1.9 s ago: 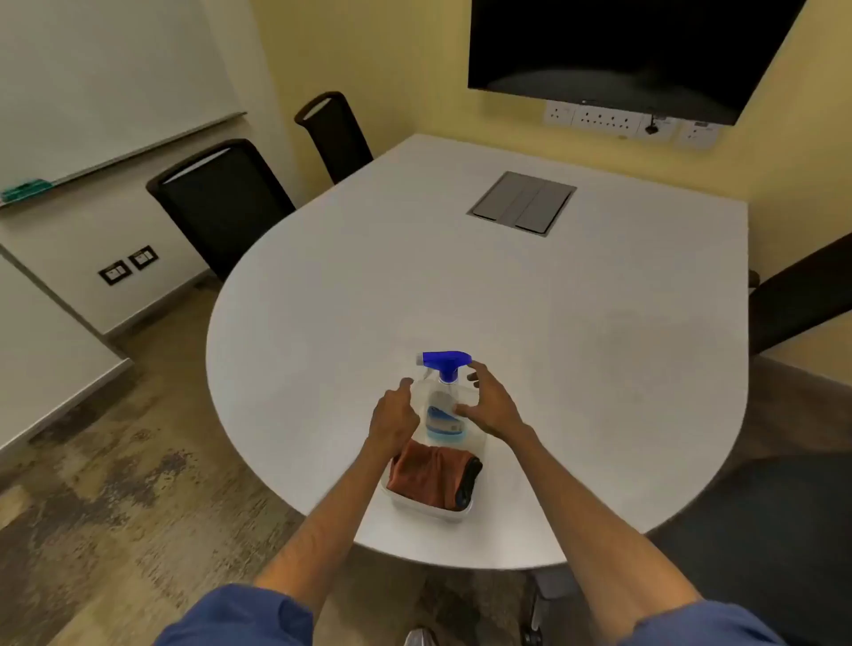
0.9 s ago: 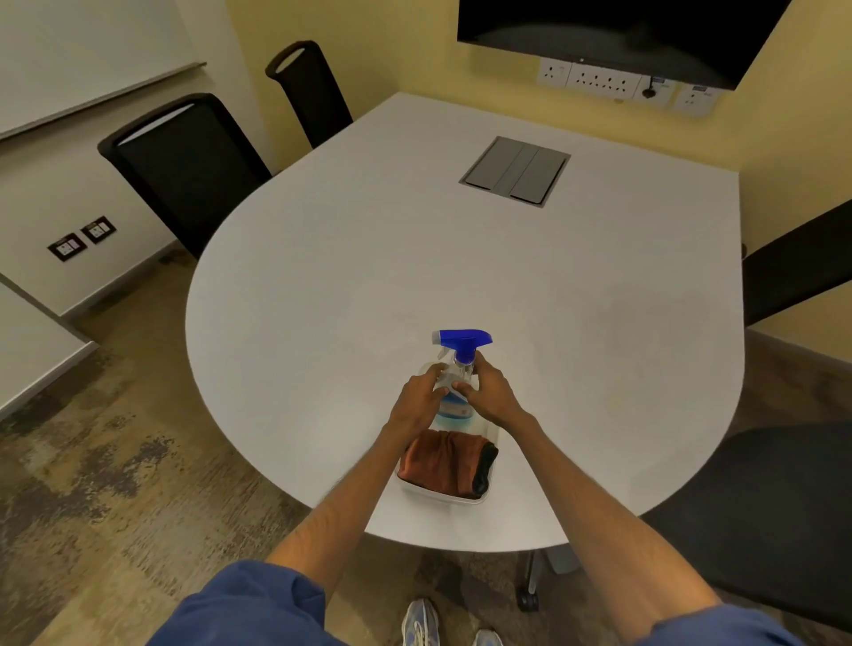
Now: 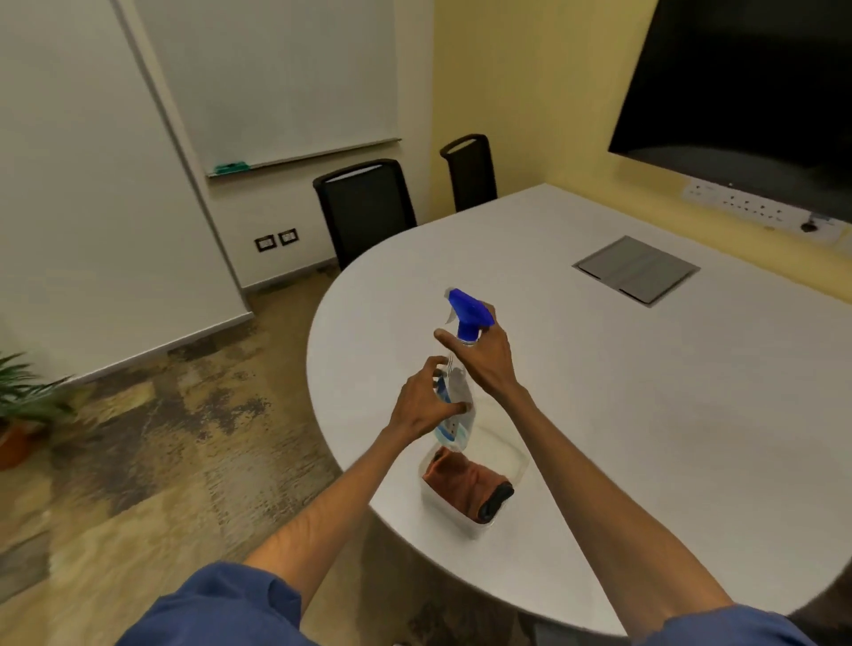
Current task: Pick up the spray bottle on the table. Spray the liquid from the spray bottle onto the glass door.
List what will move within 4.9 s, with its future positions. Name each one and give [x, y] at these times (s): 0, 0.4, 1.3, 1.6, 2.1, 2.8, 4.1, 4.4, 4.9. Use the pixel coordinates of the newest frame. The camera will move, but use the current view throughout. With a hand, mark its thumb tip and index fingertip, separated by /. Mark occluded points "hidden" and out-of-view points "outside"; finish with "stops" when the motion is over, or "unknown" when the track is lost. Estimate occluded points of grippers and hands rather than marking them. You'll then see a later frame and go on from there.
clear spray bottle with blue nozzle: [459, 374] [394, 415] outside hidden hidden hidden hidden hidden hidden
left hand: [473, 401]/[446, 362] [412, 443]/[378, 397] outside unknown
right hand: [438, 335]/[467, 309] [362, 357]/[369, 353] unknown

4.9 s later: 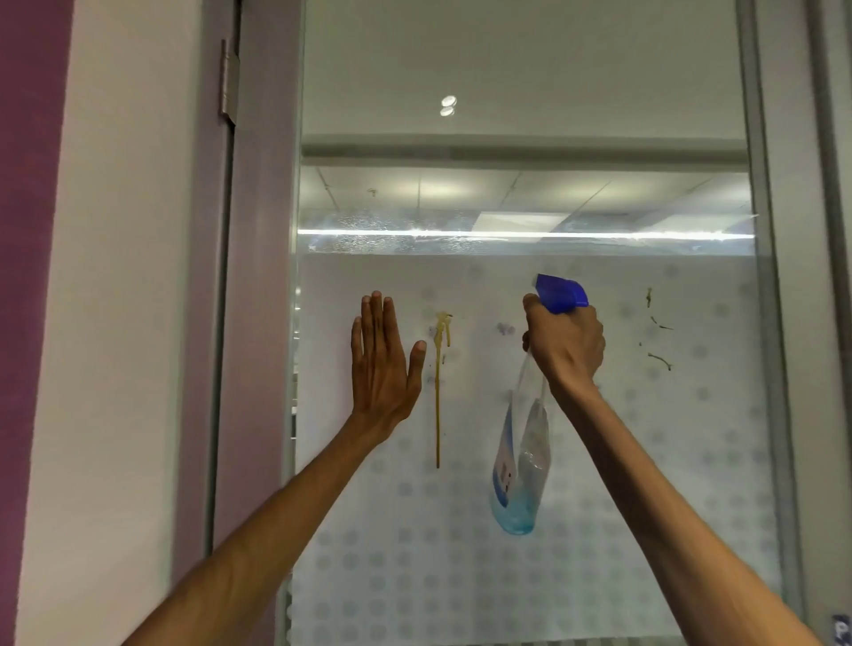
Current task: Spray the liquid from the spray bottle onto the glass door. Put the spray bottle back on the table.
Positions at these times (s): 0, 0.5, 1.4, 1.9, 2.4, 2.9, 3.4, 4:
clear spray bottle with blue nozzle: [528, 410] [628, 429] [656, 540] outside outside hidden hidden hidden
left hand: [417, 340]/[384, 301] [520, 354]/[484, 311] [585, 470]/[562, 428] outside outside unknown
right hand: [539, 299]/[537, 317] [628, 317]/[629, 333] [619, 421]/[629, 442] [719, 640]/outside outside unknown

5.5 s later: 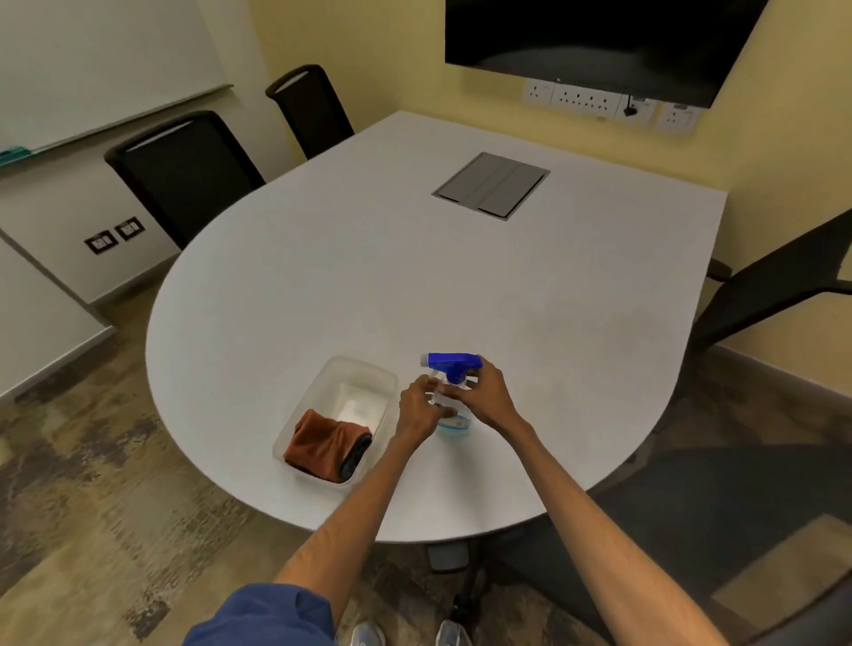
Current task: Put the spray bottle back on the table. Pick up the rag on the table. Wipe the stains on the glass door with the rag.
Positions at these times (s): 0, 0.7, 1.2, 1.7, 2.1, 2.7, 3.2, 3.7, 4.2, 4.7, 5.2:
orange rag with black trim: [326, 446] [326, 446] [326, 446] [327, 447] [331, 421] [264, 420] [130, 588] outside hidden hidden hidden
left hand: [458, 408]/[439, 387] [408, 409]/[407, 381] [314, 416]/[324, 398] [294, 436]/[296, 411] [295, 410]/[295, 404] [235, 394]/[255, 412] [74, 625]/[24, 595] outside unknown
right hand: [443, 388]/[457, 364] [463, 404]/[492, 375] [364, 419]/[372, 410] [354, 441]/[361, 426] [359, 414]/[360, 393] [302, 407]/[297, 392] [226, 578]/[155, 549] outside unknown

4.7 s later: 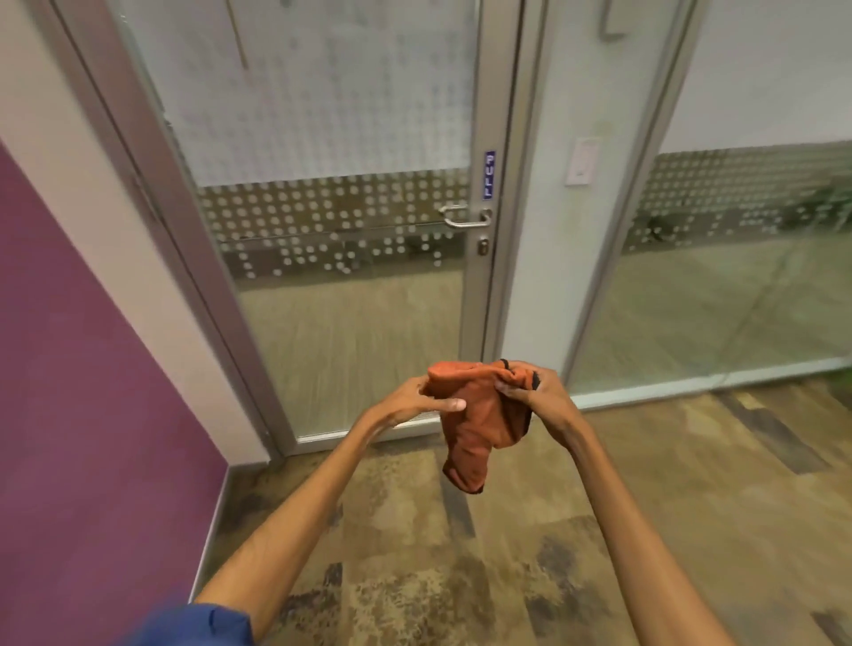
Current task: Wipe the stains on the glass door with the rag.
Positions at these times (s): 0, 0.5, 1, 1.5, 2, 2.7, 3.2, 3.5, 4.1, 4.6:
orange rag with black trim: [479, 414] [390, 342] [330, 269] [275, 222] [221, 139] [228, 58] [241, 68] [240, 65] [253, 53] [259, 66]
left hand: [466, 410]/[460, 382] [371, 322]/[368, 317] [319, 238]/[316, 234] [259, 188]/[253, 178] [205, 104]/[197, 91] outside [131, 17]/outside [128, 17]/outside [127, 17]/outside [122, 15]/outside
right hand: [494, 387]/[493, 373] [397, 310]/[406, 305] [325, 240]/[340, 230] [277, 201]/[289, 199] [231, 114]/[238, 87] [183, 44]/[186, 9] [199, 60]/[200, 28] [204, 61]/[188, 28] [218, 44]/[208, 22] [220, 62]/[223, 30]

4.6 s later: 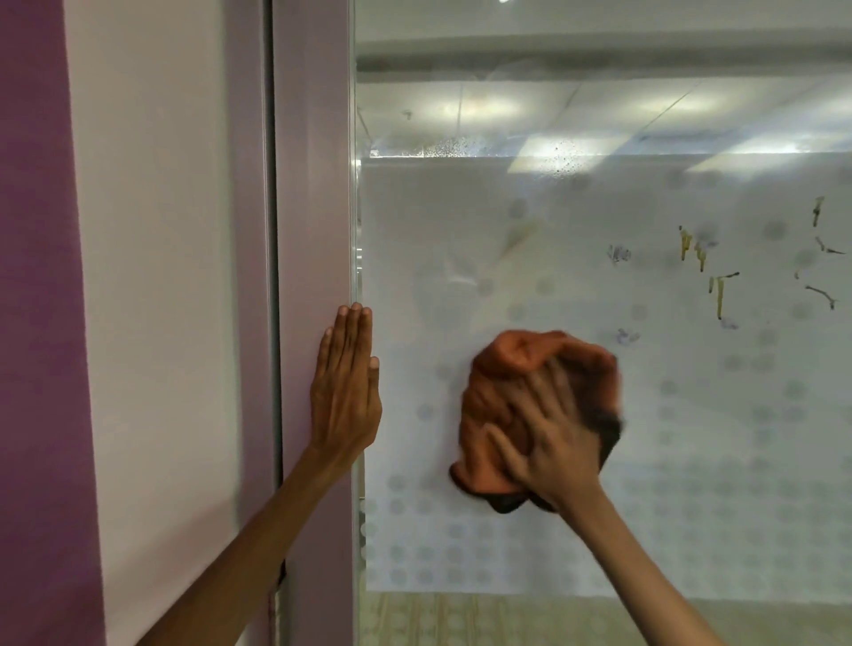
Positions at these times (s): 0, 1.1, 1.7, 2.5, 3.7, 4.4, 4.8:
orange rag with black trim: [538, 417] [527, 303] [591, 325] [699, 272] [620, 172] [666, 350] [709, 339]
left hand: [366, 355]/[360, 311] [384, 345]/[372, 299] [447, 351]/[438, 306] [521, 322]/[509, 277] [474, 289]/[464, 243] [508, 306]/[495, 262] [553, 281]/[539, 237]
right hand: [492, 419]/[505, 373] [475, 304]/[475, 260] [544, 329]/[549, 284] [645, 273]/[643, 223] [569, 174]/[563, 123] [643, 350]/[623, 305] [675, 346]/[655, 296]

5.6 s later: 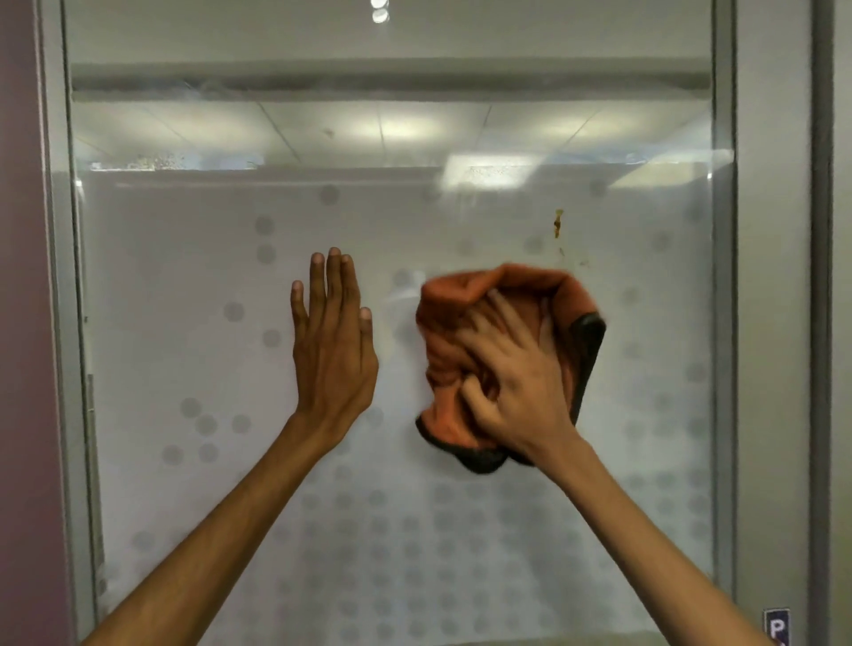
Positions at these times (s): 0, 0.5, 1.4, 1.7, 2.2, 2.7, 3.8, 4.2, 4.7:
orange rag with black trim: [507, 362] [538, 367] [623, 192] [531, 185] [314, 178] [205, 192] [328, 349] [485, 315] [673, 302]
left hand: [356, 309]/[337, 259] [386, 311]/[372, 262] [404, 308]/[394, 257] [342, 302]/[321, 251] [169, 303]/[145, 252] [88, 322]/[65, 272] [151, 386]/[116, 344] [315, 345]/[292, 294] [384, 341]/[367, 290]
right hand: [473, 372]/[453, 320] [513, 373]/[493, 320] [570, 172]/[577, 131] [443, 176]/[474, 112] [231, 172]/[233, 113] [117, 195]/[119, 138] [297, 360]/[274, 304] [450, 320]/[437, 264] [628, 306]/[620, 252]

